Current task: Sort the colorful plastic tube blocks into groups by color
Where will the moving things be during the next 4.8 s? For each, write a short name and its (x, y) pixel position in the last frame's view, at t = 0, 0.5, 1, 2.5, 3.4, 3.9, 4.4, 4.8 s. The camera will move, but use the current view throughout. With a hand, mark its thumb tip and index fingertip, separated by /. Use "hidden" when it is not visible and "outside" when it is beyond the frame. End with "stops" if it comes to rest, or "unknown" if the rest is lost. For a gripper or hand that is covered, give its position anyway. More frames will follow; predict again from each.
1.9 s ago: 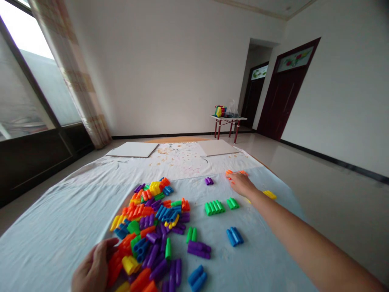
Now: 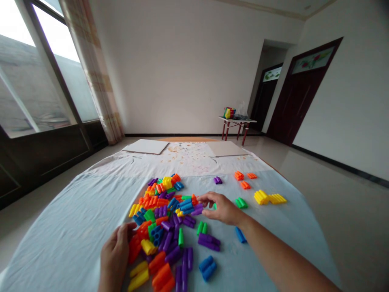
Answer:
blue three-tube block: (186, 207) (168, 225) (167, 235) (260, 232) (247, 230) (239, 231) stops
purple tube block: (209, 243) (209, 243) (209, 243) (209, 243) (209, 243) (209, 243) (208, 241) (187, 248)
purple tube block: (198, 209) (184, 224) (185, 230) (193, 226) stops
blue two-tube block: (207, 268) (207, 268) (207, 268) (207, 268) (207, 268) (207, 268) (207, 268) (183, 272)
left hand: (127, 224)/(134, 226) (159, 229)/(159, 214) (170, 238)/(168, 227) unknown
right hand: (203, 214)/(197, 203) (192, 230)/(184, 216) (194, 241)/(183, 229) (251, 233)/(252, 224) (249, 242)/(235, 218) (243, 244)/(228, 222) (215, 269)/(204, 236) (191, 276)/(184, 241)

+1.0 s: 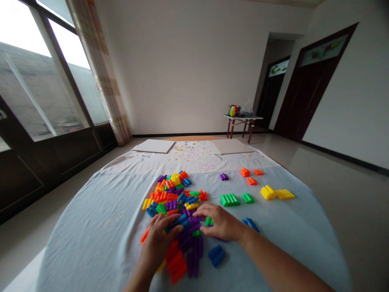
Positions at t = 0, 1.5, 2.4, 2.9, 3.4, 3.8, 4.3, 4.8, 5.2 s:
blue three-tube block: (180, 220) (266, 223) (253, 221) (246, 223) stops
purple tube block: (217, 232) (217, 232) (217, 232) (217, 232) (216, 231) (197, 238) (196, 237) (201, 237) (205, 235)
purple tube block: (194, 221) (201, 217) stops
blue two-tube block: (216, 255) (216, 255) (216, 255) (216, 255) (216, 255) (194, 258) (194, 263) stops
right hand: (203, 230)/(192, 219) (258, 225)/(259, 218) (256, 234)/(241, 211) (250, 235)/(235, 215) (223, 256)/(212, 226) (201, 261)/(194, 231) (198, 247)/(194, 232) (206, 249)/(200, 230) (209, 239)/(204, 227)

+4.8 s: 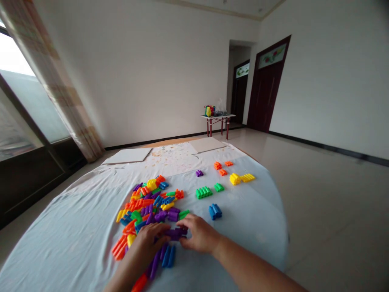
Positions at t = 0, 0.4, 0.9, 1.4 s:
purple tube block: (177, 234) (181, 230) (183, 230) (186, 230)
left hand: (168, 235)/(171, 229) (164, 224)/(164, 219) (130, 221)/(131, 217) (109, 238)/(112, 234)
right hand: (181, 242)/(175, 227) (183, 232)/(178, 224) (184, 233)/(179, 224) (187, 234)/(178, 223)

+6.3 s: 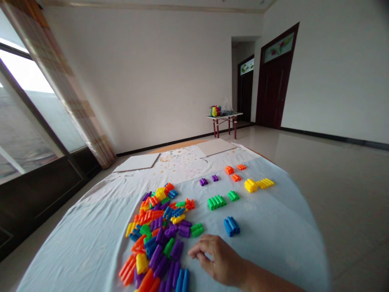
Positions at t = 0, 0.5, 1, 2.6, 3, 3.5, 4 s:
purple tube block: (185, 229) (185, 229) (185, 230) (218, 177) stops
small purple tube block: hidden hidden hidden (184, 227) (184, 227) (188, 232) (192, 244)
right hand: (197, 255)/(189, 260) (200, 244)/(190, 244) (185, 240)/(185, 234) (218, 176)/(215, 174) (193, 218)/(189, 213) (190, 238)/(183, 232) (192, 253)/(192, 243)

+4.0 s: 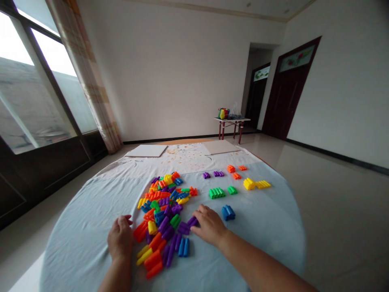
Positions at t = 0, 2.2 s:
small purple tube block: (193, 221) (218, 171)
right hand: (193, 227)/(193, 221) (224, 175)/(220, 172)

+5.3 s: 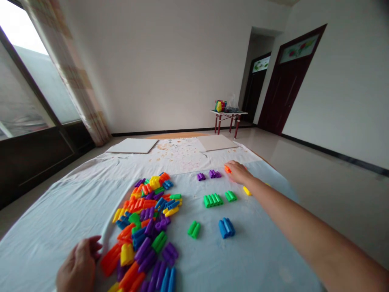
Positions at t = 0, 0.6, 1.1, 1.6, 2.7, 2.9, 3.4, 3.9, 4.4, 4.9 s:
small green tube block: (194, 230) (192, 238) (199, 225) (213, 195) (209, 200) stops
green three-tube block: (176, 196) (176, 196) (176, 196) (176, 196) (176, 196) (176, 196) (179, 198) (183, 247) (198, 225) (230, 206)
orange tube block: (229, 170) (235, 175) stops
right hand: (229, 174)/(223, 168) (195, 245)/(185, 234) (205, 234)/(193, 217) (217, 201)/(208, 190) (201, 206)/(193, 193) (182, 203)/(175, 198) (182, 202)/(178, 199) (195, 244)/(182, 236) (205, 232)/(195, 218) (237, 213)/(227, 202)

